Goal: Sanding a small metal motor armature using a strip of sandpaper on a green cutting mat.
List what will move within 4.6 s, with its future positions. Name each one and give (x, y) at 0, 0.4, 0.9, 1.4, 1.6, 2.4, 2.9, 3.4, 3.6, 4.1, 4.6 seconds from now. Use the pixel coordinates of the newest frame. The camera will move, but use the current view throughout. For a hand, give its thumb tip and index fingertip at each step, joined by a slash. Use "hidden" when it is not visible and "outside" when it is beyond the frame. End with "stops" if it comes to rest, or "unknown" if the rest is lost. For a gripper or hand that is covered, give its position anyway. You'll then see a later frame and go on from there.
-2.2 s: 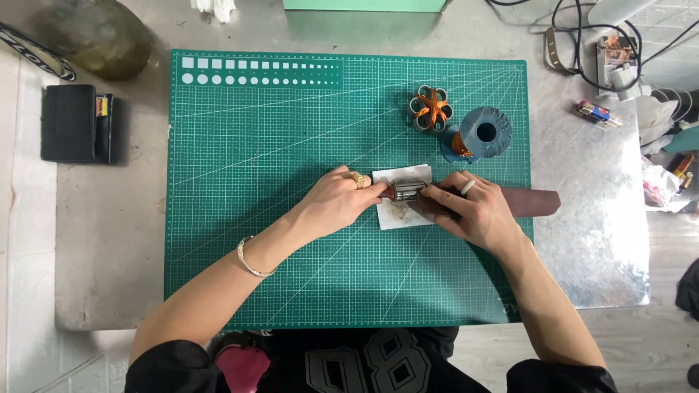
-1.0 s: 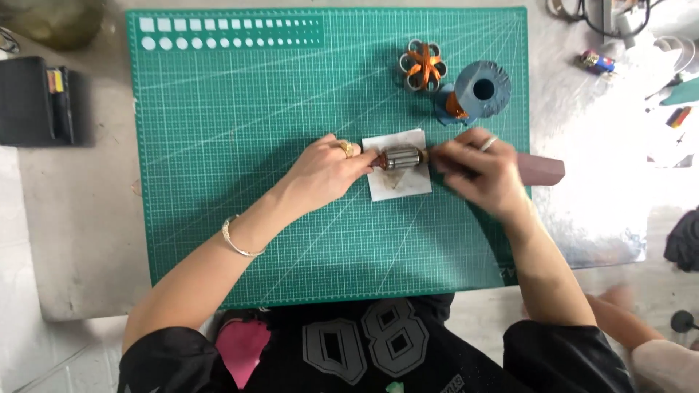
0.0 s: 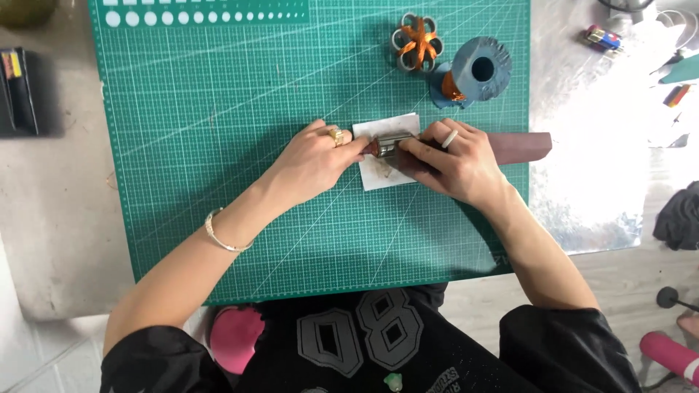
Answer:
brown sandpaper strip: (491, 148) (491, 150) (494, 149) (489, 152) (486, 149) (483, 149) (481, 143) (502, 149) (490, 154) (476, 149) (479, 149)
right hand: (406, 161)/(404, 146) (407, 163)/(404, 148) (409, 161)/(406, 148) (400, 163)/(402, 149) (403, 166)/(402, 152) (404, 169)/(402, 153) (401, 168)/(397, 152) (425, 162)/(416, 151) (415, 174)/(406, 165) (401, 176)/(392, 159) (403, 172)/(397, 154)

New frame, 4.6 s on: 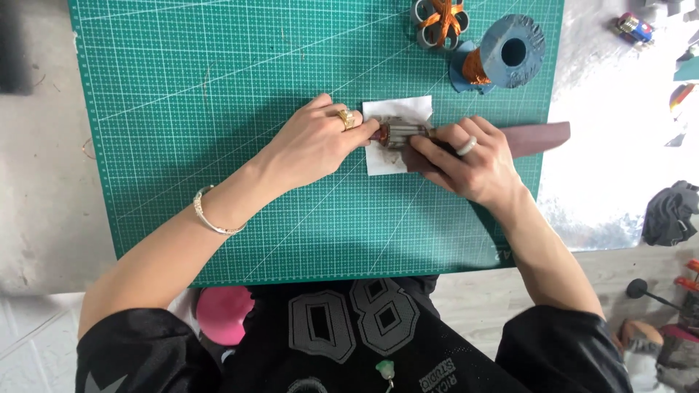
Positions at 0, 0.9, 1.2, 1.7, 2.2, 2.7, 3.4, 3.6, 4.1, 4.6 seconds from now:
brown sandpaper strip: (505, 142) (508, 140) (506, 141) (526, 149) (506, 147) (502, 145) (508, 142) (507, 140) (514, 144) (503, 141)

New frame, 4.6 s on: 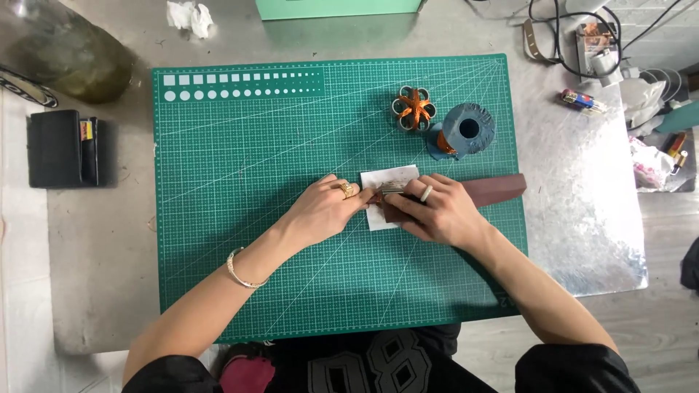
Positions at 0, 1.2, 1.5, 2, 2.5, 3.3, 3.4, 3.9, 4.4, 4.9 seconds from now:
brown sandpaper strip: (469, 193) (476, 198) (470, 195) (468, 193) (483, 198) (474, 193) (475, 196) (455, 191) (471, 192) (474, 195)
right hand: (398, 213)/(388, 200) (404, 216)/(396, 202) (398, 214)/(392, 200) (398, 214)/(391, 199) (413, 216)/(407, 202) (405, 215)/(401, 200) (405, 213)/(402, 201) (386, 216)/(384, 201) (402, 208)/(399, 197) (403, 212)/(400, 198)

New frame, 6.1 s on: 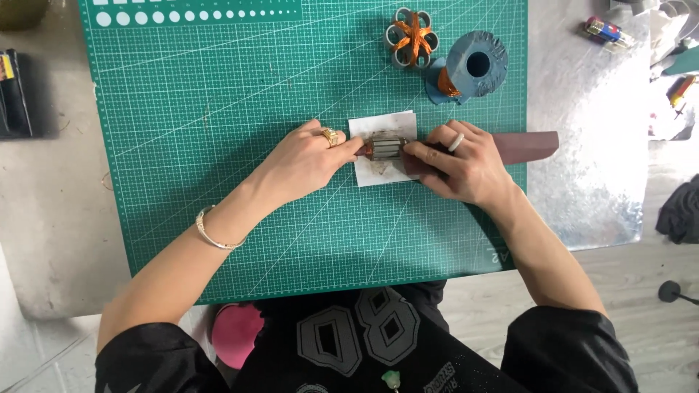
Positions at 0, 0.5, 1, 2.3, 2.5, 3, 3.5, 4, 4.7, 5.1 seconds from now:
brown sandpaper strip: (496, 148) (490, 144) (468, 144) (479, 147) (471, 145) (488, 146) (472, 137) (477, 138) (475, 130) (453, 127)
left hand: (354, 156)/(365, 138) (355, 158)/(361, 142) (355, 159)/(353, 154) (352, 154)/(356, 146) (352, 157)/(357, 144) (352, 157)/(358, 144) (355, 158)/(358, 146) (353, 155)/(360, 144) stops
right hand: (422, 162)/(407, 149) (408, 163)/(400, 147) (388, 169)/(379, 152) (402, 167)/(396, 153) (393, 169)/(386, 153) (397, 178)/(400, 151) (381, 159)/(377, 149) (395, 166)/(393, 156) (404, 161)/(398, 152) (386, 165)/(374, 159)

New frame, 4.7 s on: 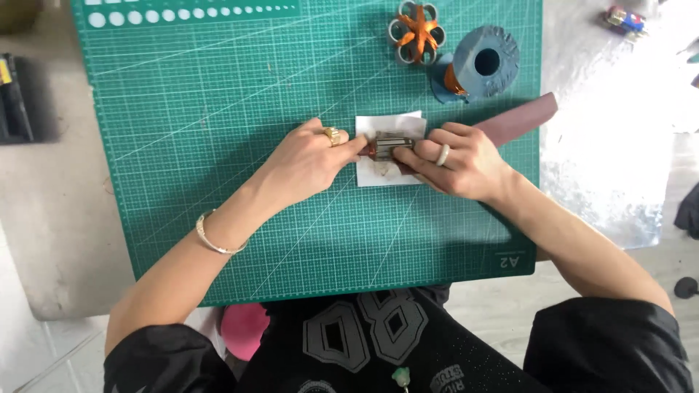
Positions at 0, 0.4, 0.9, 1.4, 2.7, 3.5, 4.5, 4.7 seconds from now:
small metal motor armature: (392, 148) (389, 143) (389, 150) (392, 149) (398, 143) (387, 134) stops
brown sandpaper strip: (484, 132) (459, 129) (475, 126) (511, 137) (487, 164) (457, 178) (477, 189) (471, 184)
left hand: (357, 156)/(364, 144) (357, 155)/(366, 141) (354, 156)/(365, 141) (358, 157)/(367, 141) (361, 148)/(365, 136) (348, 144)/(355, 127) stops
right hand: (408, 164)/(401, 155) (389, 169)/(377, 162) (405, 168)/(397, 160) (429, 161)/(422, 150) (463, 171)/(451, 164) (414, 192)/(404, 170) (433, 187)/(415, 175) (466, 184)/(457, 167)

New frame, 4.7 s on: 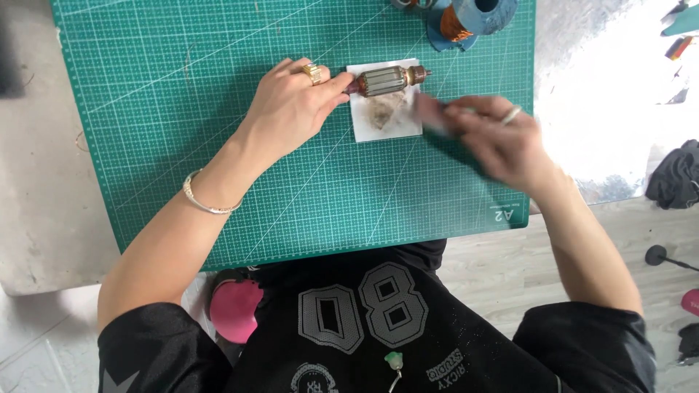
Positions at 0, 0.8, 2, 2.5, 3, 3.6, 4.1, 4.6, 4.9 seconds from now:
brown sandpaper strip: (470, 128) (507, 105) (481, 113) (481, 121) (444, 126) (459, 141) (455, 129) (456, 138) (466, 128)
right hand: (465, 128)/(456, 111) (492, 116)/(482, 71) (488, 130)/(465, 108) (478, 117)/(446, 106) (412, 127)/(375, 109) (424, 147)/(389, 136) (414, 134)/(382, 117) (450, 143)/(424, 137) (451, 119)/(430, 130)

